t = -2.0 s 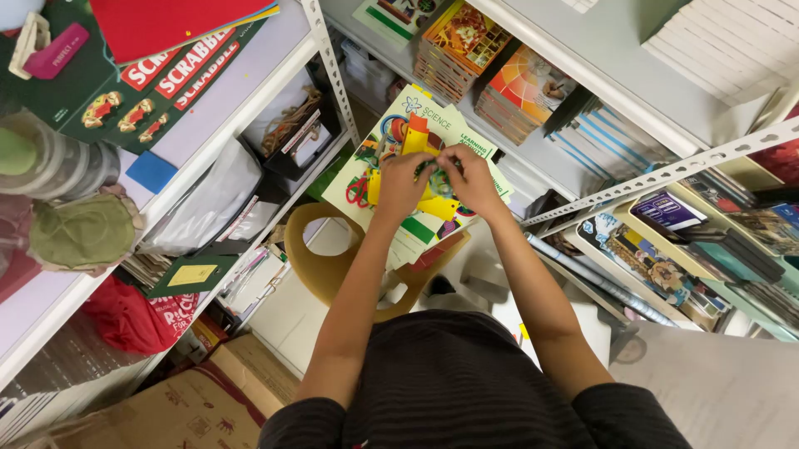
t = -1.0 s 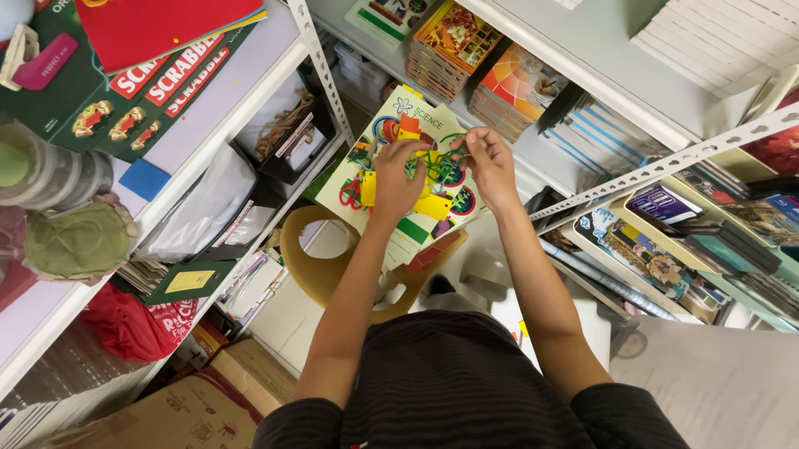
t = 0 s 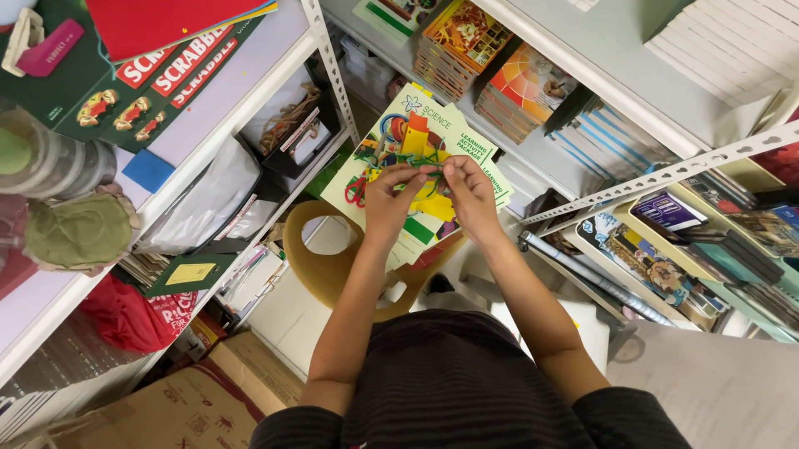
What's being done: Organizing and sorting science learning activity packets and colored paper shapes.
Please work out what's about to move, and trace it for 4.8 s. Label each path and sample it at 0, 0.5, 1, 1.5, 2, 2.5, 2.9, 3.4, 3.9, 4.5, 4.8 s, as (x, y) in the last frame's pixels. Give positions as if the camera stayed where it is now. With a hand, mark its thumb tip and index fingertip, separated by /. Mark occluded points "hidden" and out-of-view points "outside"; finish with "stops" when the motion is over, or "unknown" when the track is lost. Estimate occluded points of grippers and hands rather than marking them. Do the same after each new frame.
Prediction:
right hand: (450, 166)/(444, 167) (461, 163)/(455, 163) (435, 183)/(433, 174) (443, 178)/(442, 170) (435, 182)/(435, 171) (434, 185)/(435, 175) (433, 189)/(434, 177) (429, 195)/(431, 184) (433, 195)/(438, 185) (440, 196)/(443, 185) (439, 197)/(444, 186)

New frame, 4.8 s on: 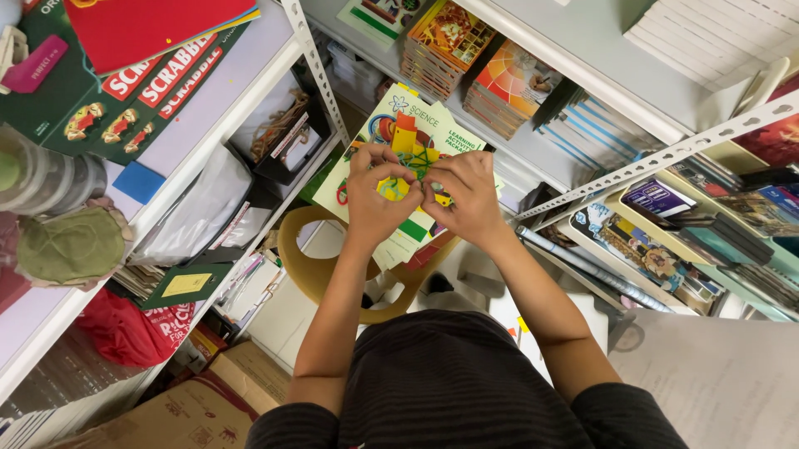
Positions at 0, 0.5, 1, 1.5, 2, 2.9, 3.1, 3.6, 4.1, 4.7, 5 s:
left hand: (415, 185)/(408, 179) (418, 192)/(414, 184) (413, 189)/(408, 184) (406, 188)/(406, 187) (403, 188)/(399, 177) (417, 178)/(411, 172) (414, 180)/(410, 174) (413, 169)/(408, 165) (419, 171)/(416, 168) (415, 168)/(411, 165) (411, 165)/(406, 163)
right hand: (425, 190)/(429, 178) (431, 189)/(431, 184) (425, 197)/(423, 185) (422, 190)/(425, 181) (432, 181)/(435, 174) (429, 183)/(425, 169) (427, 183)/(425, 173) (424, 172)/(428, 165) (436, 165)/(433, 162) stops

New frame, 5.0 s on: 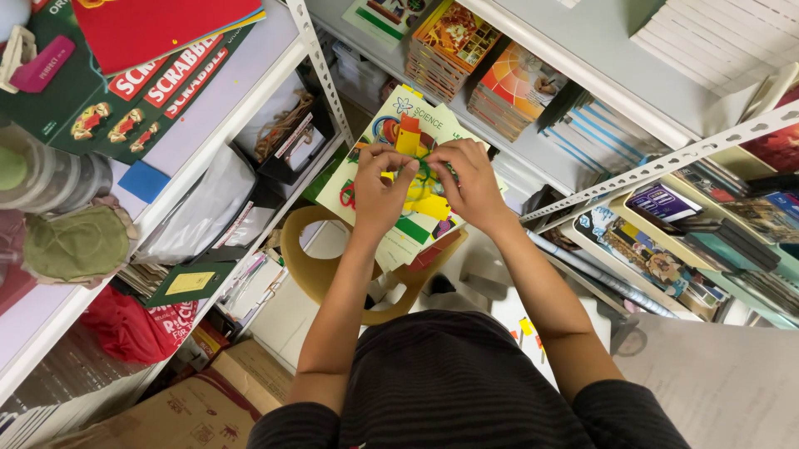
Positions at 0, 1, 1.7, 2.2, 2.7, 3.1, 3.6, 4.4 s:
green string: (422, 168) (412, 169) (417, 175) (416, 168) (423, 170) (417, 179) (416, 162) (399, 168)
left hand: (414, 166)/(409, 164) (401, 161)/(397, 159) (414, 178)/(412, 177) (398, 178)/(396, 160) (409, 191)/(408, 188) (419, 177)/(421, 165) (386, 174)/(383, 171) (420, 190)/(418, 188)
right hand: (434, 167)/(432, 159) (427, 175)/(425, 186) (423, 177)/(423, 167) (433, 161)/(437, 159) (441, 153)/(446, 153) (420, 166)/(424, 168) (475, 124)/(472, 131) (422, 183)/(417, 177)

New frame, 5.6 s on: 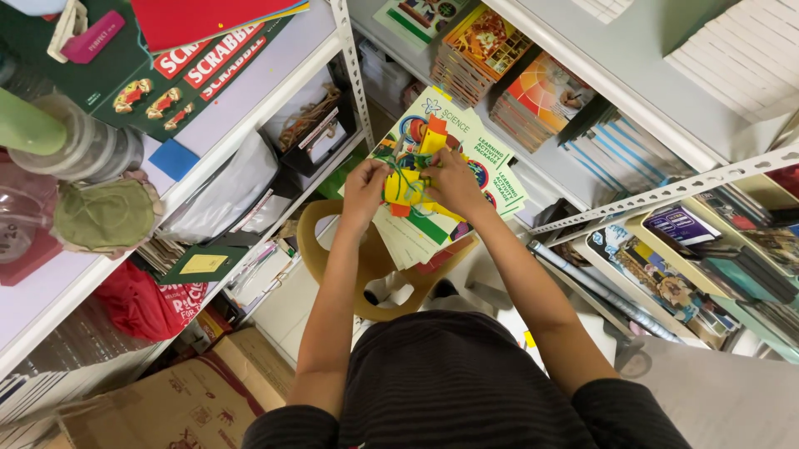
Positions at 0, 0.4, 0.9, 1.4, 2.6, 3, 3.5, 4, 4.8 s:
green string: (407, 170) (412, 168) (417, 170) (436, 162) (441, 166) (441, 168) (440, 162) (446, 166) (433, 161)
bunch of yellow paper tags: (411, 182) (424, 184) (434, 179) (441, 180) (434, 177) (427, 174) (425, 174) (427, 177) (443, 198)
orange paper tag: (437, 125) (437, 125) (437, 125) (437, 125) (437, 125) (437, 125) (433, 122) (435, 125) (431, 156)
left hand: (385, 167)/(389, 173) (407, 178)/(403, 172) (412, 182)/(404, 179) (421, 191)/(415, 185) (429, 171)/(416, 163) (414, 174)/(398, 169) (411, 164)/(398, 153) (405, 160)/(398, 153) (427, 157)/(421, 161)
right hand: (429, 192)/(422, 177) (430, 180)/(430, 171) (440, 160)/(444, 152) (457, 148)/(459, 152) (441, 165)/(444, 163) (443, 170)/(450, 160) (442, 124)/(449, 126) (442, 119)/(446, 119) (437, 160)/(441, 153)

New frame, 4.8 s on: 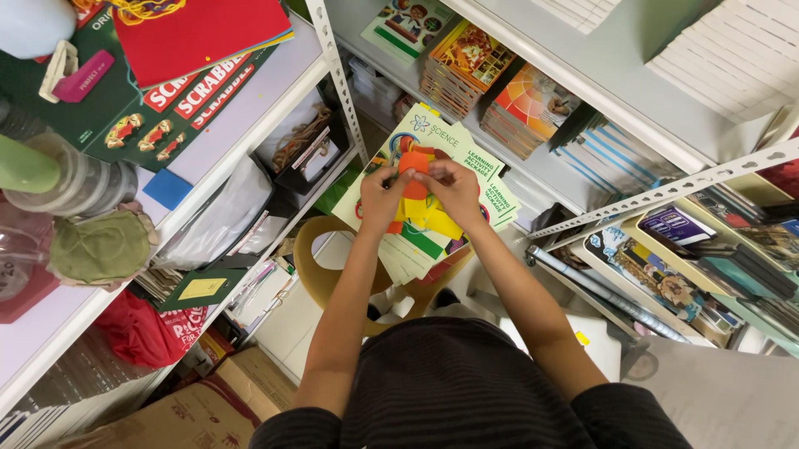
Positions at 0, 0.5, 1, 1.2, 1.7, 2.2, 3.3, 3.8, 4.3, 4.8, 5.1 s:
green string: (417, 177) (427, 189) (418, 176) (418, 178) (414, 179) (434, 178) (435, 173) (412, 175) (412, 177) (427, 175) (424, 179)
orange paper tag: (415, 172) (422, 175) (430, 187) (431, 187) (429, 195) (426, 207) (423, 196) (424, 196) (421, 197) (421, 199) (421, 207)
left hand: (411, 173)/(405, 177) (414, 184)/(397, 184) (404, 172)/(411, 177) (405, 170)/(418, 177) (402, 173)/(414, 184) (419, 201)/(423, 199) (411, 173)/(406, 185) (410, 173)/(408, 183) (412, 174)/(404, 184) (408, 177)/(408, 175) (414, 183)/(417, 187)
right hand: (421, 176)/(424, 169) (437, 174)/(435, 173) (444, 177)/(444, 177) (445, 179)/(439, 178) (437, 187)/(432, 189) (433, 204)/(429, 202) (433, 192)/(438, 192) (436, 190)/(442, 191) (432, 194)/(437, 193) (440, 185)/(431, 189) (433, 187)/(427, 180)

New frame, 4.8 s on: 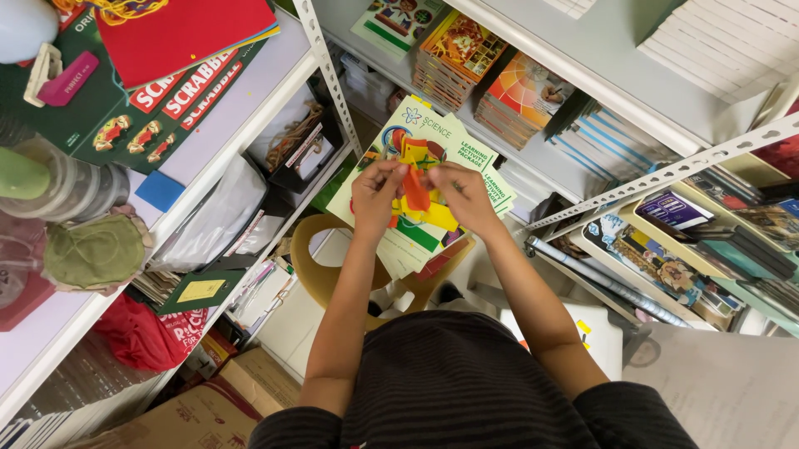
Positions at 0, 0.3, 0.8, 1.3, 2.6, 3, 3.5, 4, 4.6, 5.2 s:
green string: (419, 166) (417, 170) (437, 170) (432, 171) (427, 169) stops
orange paper tag: (415, 190) (414, 198) (430, 202) (420, 194) (417, 194) (431, 213) (420, 226) (422, 199) (424, 198) (417, 195)
left hand: (401, 169)/(401, 167) (407, 174)/(410, 178) (420, 185)/(421, 191) (410, 179)/(415, 179) (403, 171)/(417, 167) (417, 178)/(419, 171) (424, 193)/(424, 185) (428, 184)/(428, 171) (426, 187)/(425, 171) (400, 176)/(398, 167)
right hand: (433, 174)/(424, 180) (426, 177)/(419, 170) (463, 153)/(457, 156) (450, 174)/(442, 163) (447, 171)/(437, 160) (438, 184)/(432, 177) (431, 190)/(425, 180) (443, 177)/(440, 172) (445, 176)/(437, 174) (446, 175)/(441, 166)

